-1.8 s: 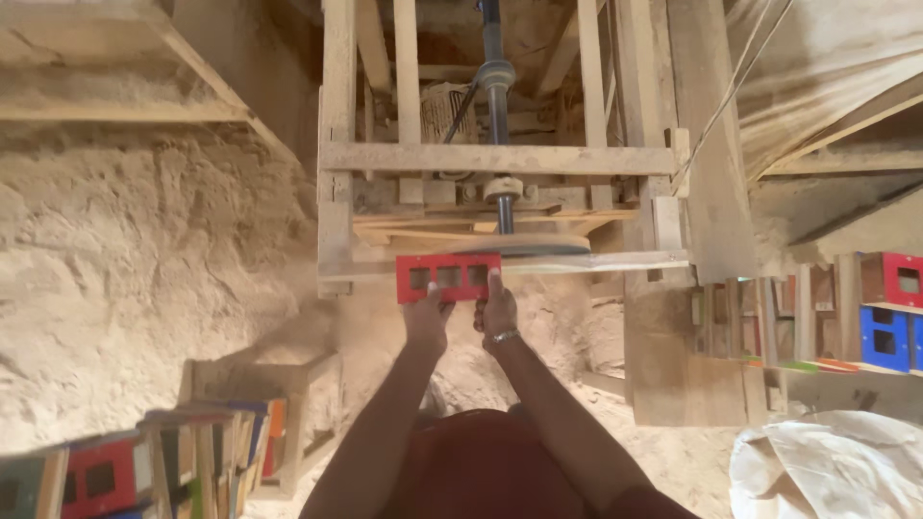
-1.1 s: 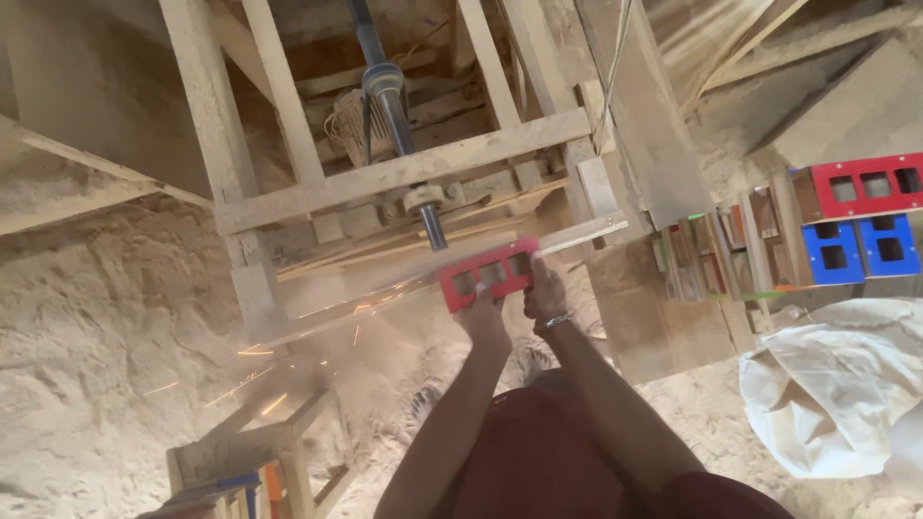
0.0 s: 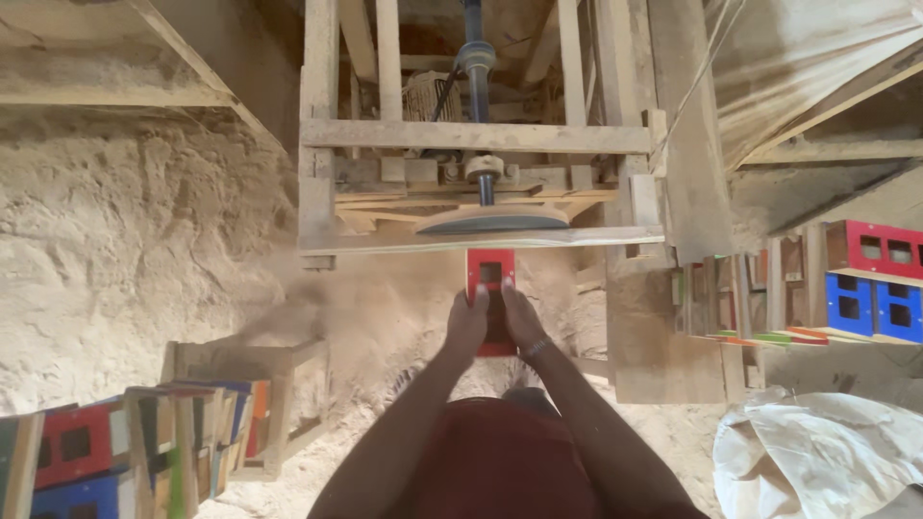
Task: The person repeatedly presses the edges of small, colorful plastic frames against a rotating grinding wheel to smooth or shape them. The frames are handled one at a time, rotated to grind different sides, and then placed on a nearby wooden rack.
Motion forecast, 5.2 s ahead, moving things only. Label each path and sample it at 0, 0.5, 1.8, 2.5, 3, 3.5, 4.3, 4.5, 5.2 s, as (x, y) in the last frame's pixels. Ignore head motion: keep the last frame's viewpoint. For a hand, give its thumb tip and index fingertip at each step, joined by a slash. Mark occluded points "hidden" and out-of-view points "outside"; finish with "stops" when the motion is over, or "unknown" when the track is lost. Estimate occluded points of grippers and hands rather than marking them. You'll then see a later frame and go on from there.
red three-hole frame: (492, 300) (457, 276) (556, 319) (468, 240) (491, 236) (554, 232) (854, 384) outside hidden
left hand: (480, 287)/(481, 291) (444, 264)/(450, 278) (559, 331)/(558, 322) (450, 242)/(458, 238) (474, 241)/(480, 243) (539, 234)/(539, 236) (696, 347)/(690, 333) (605, 344)/(602, 338) (328, 384)/(332, 384)
right hand: (509, 280)/(487, 292) (474, 257)/(469, 284) (564, 331)/(578, 314) (513, 237)/(497, 237) (528, 237)/(519, 240) (595, 233)/(583, 233) (898, 428)/(871, 395) outside (651, 281)/(679, 266)

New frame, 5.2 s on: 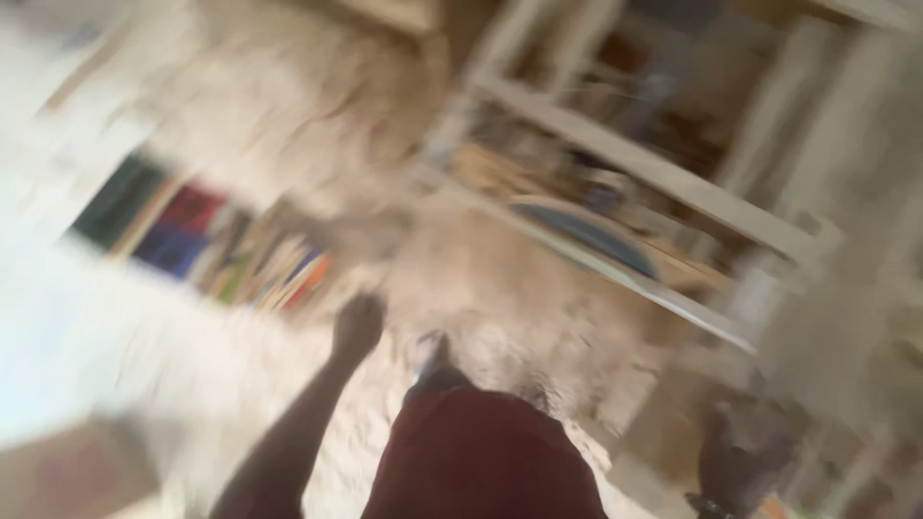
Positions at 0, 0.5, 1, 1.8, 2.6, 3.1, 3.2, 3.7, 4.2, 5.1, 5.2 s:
dark green three-hole frame: (118, 202) (129, 179) (387, 254) (553, 297) (598, 307) (660, 346) (642, 380) (525, 346) (527, 296) (625, 358) (596, 382)
left hand: (376, 300)/(379, 302) (166, 206)/(140, 193) (386, 266)/(396, 268) (525, 295)/(526, 294) (583, 307)/(568, 306) (630, 350)/(623, 349) (601, 371)/(590, 360) (524, 332)/(525, 328) (522, 282)/(517, 296) (620, 348)/(613, 341) (591, 363)/(595, 345)
right hand: (712, 406)/(751, 412) (495, 324)/(508, 307) (500, 374)/(526, 329) (596, 326)/(574, 319) (653, 330)/(621, 345) (714, 377)/(681, 379) (693, 400)/(675, 396) (551, 338)/(530, 337) (554, 289)/(531, 304) (644, 346)/(621, 353) (617, 359)/(612, 366)

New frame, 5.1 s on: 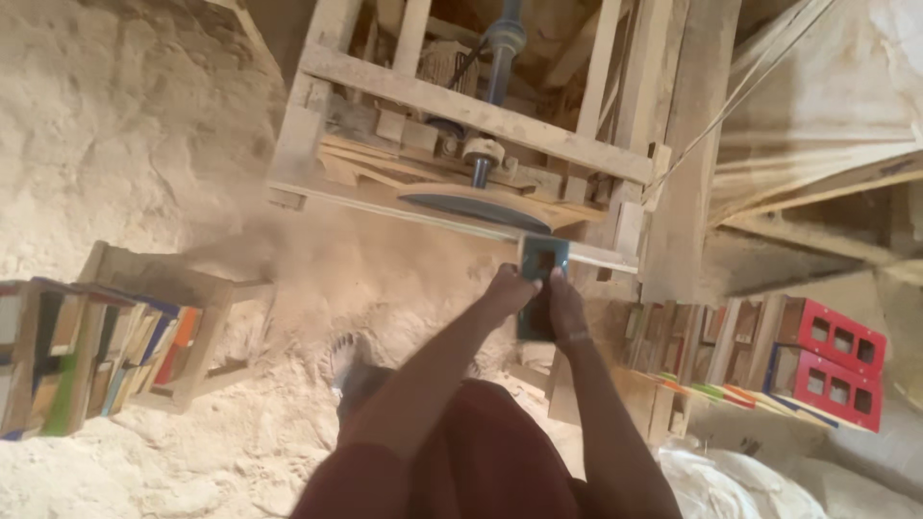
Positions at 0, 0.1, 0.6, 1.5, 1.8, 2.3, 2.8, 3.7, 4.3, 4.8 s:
dark green three-hole frame: (542, 288) (525, 318) (422, 242) (507, 255) (549, 259) (497, 328) (441, 257) (541, 287) (496, 289) (469, 216)
left hand: (535, 280)/(528, 276) (516, 303)/(514, 286) (406, 245)/(402, 235) (496, 260)/(487, 254) (532, 270)/(522, 266) (496, 313)/(495, 302) (433, 238)/(437, 255) (535, 270)/(523, 276) (468, 285)/(477, 285) (448, 214)/(453, 213)
right hand: (554, 272)/(537, 285) (536, 292)/(533, 298) (469, 256)/(446, 269) (560, 262)/(537, 283) (601, 268)/(577, 286) (525, 308)/(527, 313) (460, 247)/(447, 271) (562, 275)/(542, 294) (538, 313)/(552, 304) (506, 228)/(491, 226)

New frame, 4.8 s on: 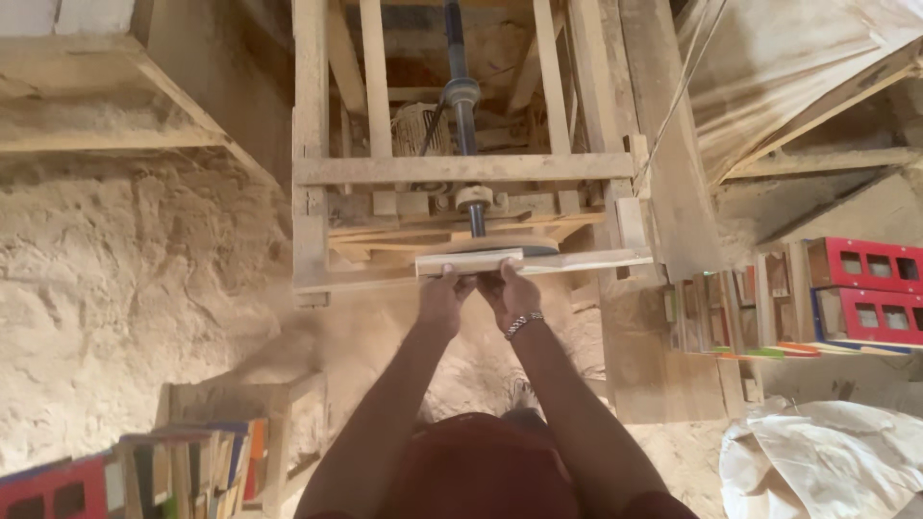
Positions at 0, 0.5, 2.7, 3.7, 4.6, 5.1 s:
dark green three-hole frame: (469, 262) (513, 272) hidden hidden hidden hidden
blue three-hole frame: outside outside outside (408, 446) (446, 302) (475, 286)
left hand: (450, 267)/(454, 264) (501, 275)/(502, 273) (233, 451)/(208, 449) (475, 445)/(441, 445) (428, 306)/(429, 307) (459, 302)/(458, 302)
right hand: (506, 262)/(491, 264) (549, 265)/(541, 267) (602, 367)/(605, 346) (496, 469)/(464, 405) (496, 291)/(482, 316) (527, 282)/(515, 310)

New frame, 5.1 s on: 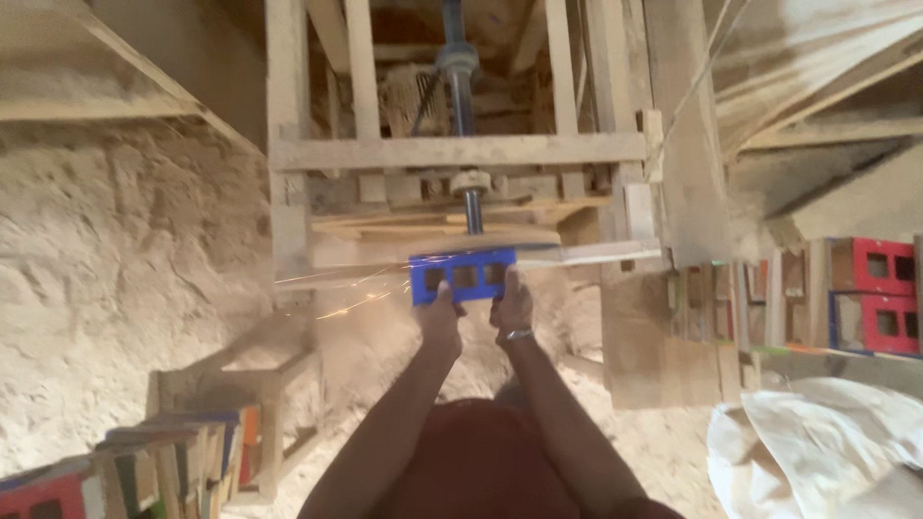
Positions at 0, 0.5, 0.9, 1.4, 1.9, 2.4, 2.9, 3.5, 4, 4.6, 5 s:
blue three-hole frame: (463, 275) (583, 272) (628, 345) (471, 326) (481, 305) (558, 299) (568, 384) (425, 284) (500, 267) (606, 265) (525, 305)
left hand: (447, 288)/(446, 287) (557, 271)/(544, 281) (573, 339)/(544, 321) (458, 308)/(464, 309) (466, 289)/(469, 299) (540, 285)/(536, 294) (538, 350)/(542, 332) (407, 286)/(406, 277) (476, 282)/(465, 268) (568, 271)/(561, 261) (491, 310)/(486, 302)
right hand: (517, 270)/(504, 297) (624, 258)/(612, 287) (647, 313)/(654, 310) (490, 305)/(466, 315) (496, 286)/(484, 309) (570, 285)/(550, 300) (572, 343)/(579, 341) (476, 273)/(462, 297) (544, 266)/(527, 290) (633, 259)/(622, 286) (565, 292)/(552, 316)

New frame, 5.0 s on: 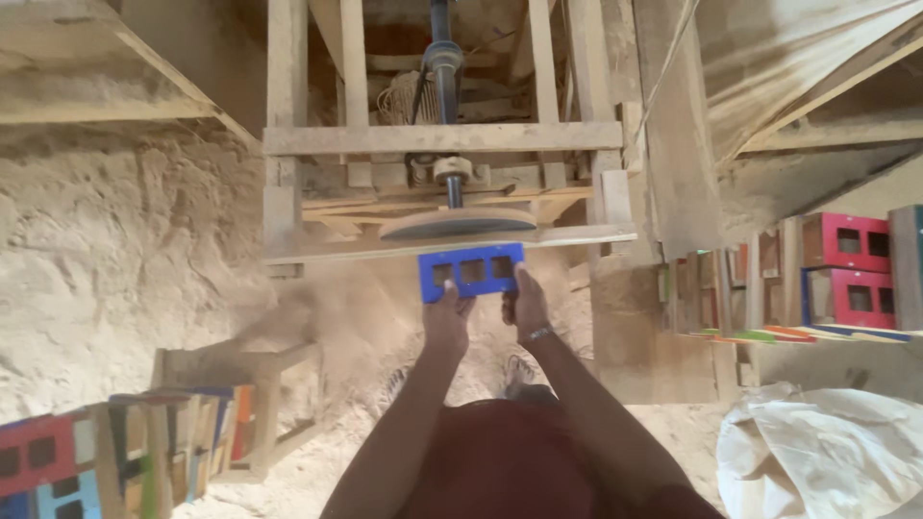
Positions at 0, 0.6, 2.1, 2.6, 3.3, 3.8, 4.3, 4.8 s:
blue three-hole frame: (472, 271) (453, 243) (428, 273) (503, 277) (503, 311) (461, 266) (448, 229) (525, 230)
left hand: (450, 282)/(448, 275) (436, 252)/(428, 241) (417, 265)/(427, 275) (491, 267)/(492, 277) (517, 320)/(518, 315) (437, 270)/(444, 260) (435, 233)/(441, 235) (514, 236)/(516, 238)
right hand: (523, 263)/(511, 288) (504, 237)/(486, 266) (438, 259)/(447, 268) (507, 278)/(517, 263) (521, 325)/(536, 305) (507, 265)/(490, 262) (483, 226)/(475, 233) (562, 232)/(552, 234)

